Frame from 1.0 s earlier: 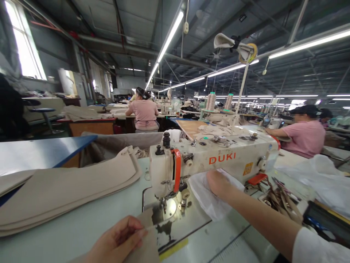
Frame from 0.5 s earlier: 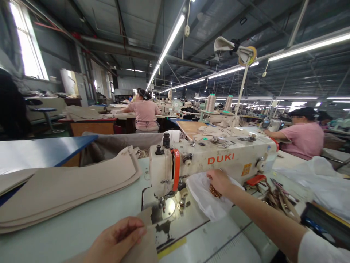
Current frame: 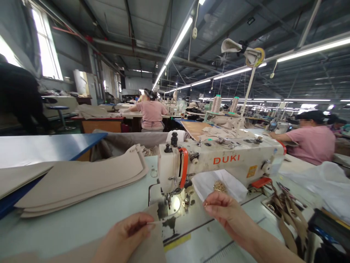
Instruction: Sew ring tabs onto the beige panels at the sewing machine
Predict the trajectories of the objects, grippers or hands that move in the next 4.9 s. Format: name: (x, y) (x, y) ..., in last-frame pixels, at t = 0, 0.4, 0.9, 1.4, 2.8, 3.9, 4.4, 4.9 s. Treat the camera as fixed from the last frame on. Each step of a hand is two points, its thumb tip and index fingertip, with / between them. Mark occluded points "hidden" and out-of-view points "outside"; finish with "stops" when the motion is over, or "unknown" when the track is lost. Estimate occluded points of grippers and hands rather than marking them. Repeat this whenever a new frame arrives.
small beige tab strip: (153, 224) (154, 226) (161, 233) (159, 231) (160, 229) (148, 230) (153, 243) (154, 239)
small gold metal ring: (206, 205) (190, 222) (171, 228) (168, 224) (164, 225) (154, 229) (153, 237) (154, 236)
left hand: (153, 226)/(153, 231) (152, 230)/(153, 235) (152, 238)/(156, 243) (152, 233)/(155, 239) (154, 235)/(151, 243) (152, 221)/(151, 224) (154, 243)/(151, 242) (150, 246)/(145, 242)
right hand: (206, 209)/(207, 203) (191, 226)/(192, 215) (178, 230)/(171, 227) (173, 224)/(168, 218) (169, 227)/(161, 226) (154, 229)/(157, 228) (153, 239)/(156, 235) (161, 239)/(160, 243)

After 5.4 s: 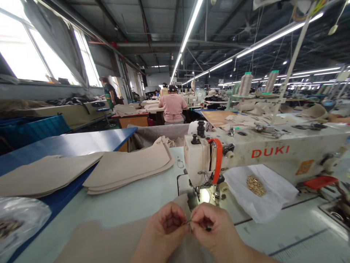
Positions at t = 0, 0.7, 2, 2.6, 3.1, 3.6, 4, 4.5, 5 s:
beige fabric panel: (134, 242) (134, 242) (134, 242) (134, 242) (134, 242) (134, 242) (135, 251) (133, 248) (135, 247)
small beige tab strip: (189, 223) (190, 220) (192, 217) (195, 217) (195, 212) (197, 213) hidden hidden hidden
left hand: (189, 228)/(182, 222) (189, 226)/(189, 228) (184, 234)/(186, 213) (192, 218)/(196, 225) (192, 217)/(195, 226) (192, 217)/(197, 224) (193, 217)/(196, 224) (194, 218)/(196, 225) (196, 217)/(198, 223)
right hand: (195, 226)/(196, 231) (194, 226)/(193, 228) (193, 218)/(199, 221) (189, 216)/(198, 217) (198, 211)/(197, 218) (206, 220)/(203, 226) (217, 243)/(214, 241) (199, 250)/(203, 247) (199, 254)/(203, 253)

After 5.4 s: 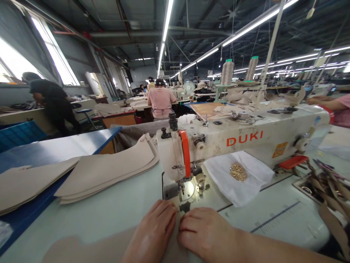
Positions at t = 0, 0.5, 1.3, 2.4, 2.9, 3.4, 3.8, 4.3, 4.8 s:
beige fabric panel: (123, 249) (119, 253) (126, 246) (136, 228) (131, 234) (132, 233) (133, 231) (135, 226) (135, 226)
left hand: (178, 213)/(181, 218) (175, 213)/(180, 220) (180, 208)/(187, 211) (181, 194)/(186, 194) (176, 205)/(184, 193) (177, 205)/(184, 193) (177, 206)/(184, 193) (178, 202)/(187, 194) (180, 201)/(186, 193)
right hand: (180, 247)/(184, 245) (182, 239)/(179, 233) (187, 224)/(184, 219) (188, 208)/(183, 205) (188, 215)/(185, 212) (188, 215)/(185, 212) (188, 216)/(186, 212) (187, 211)/(185, 209) (186, 208)/(184, 206)

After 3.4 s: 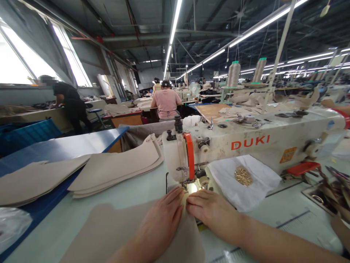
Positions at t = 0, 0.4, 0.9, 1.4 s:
beige fabric panel: (137, 230) (138, 228) (140, 224) (140, 224)
right hand: (191, 217)/(188, 214) (190, 218)/(189, 213) (189, 213)/(188, 210) (189, 210)/(187, 208)

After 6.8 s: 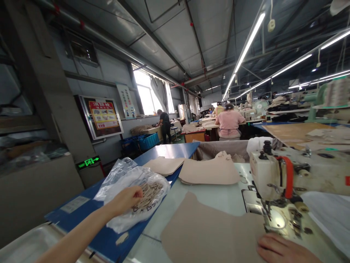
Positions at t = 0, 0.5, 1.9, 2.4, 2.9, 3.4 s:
beige fabric panel: hidden (228, 226) (258, 225) stops

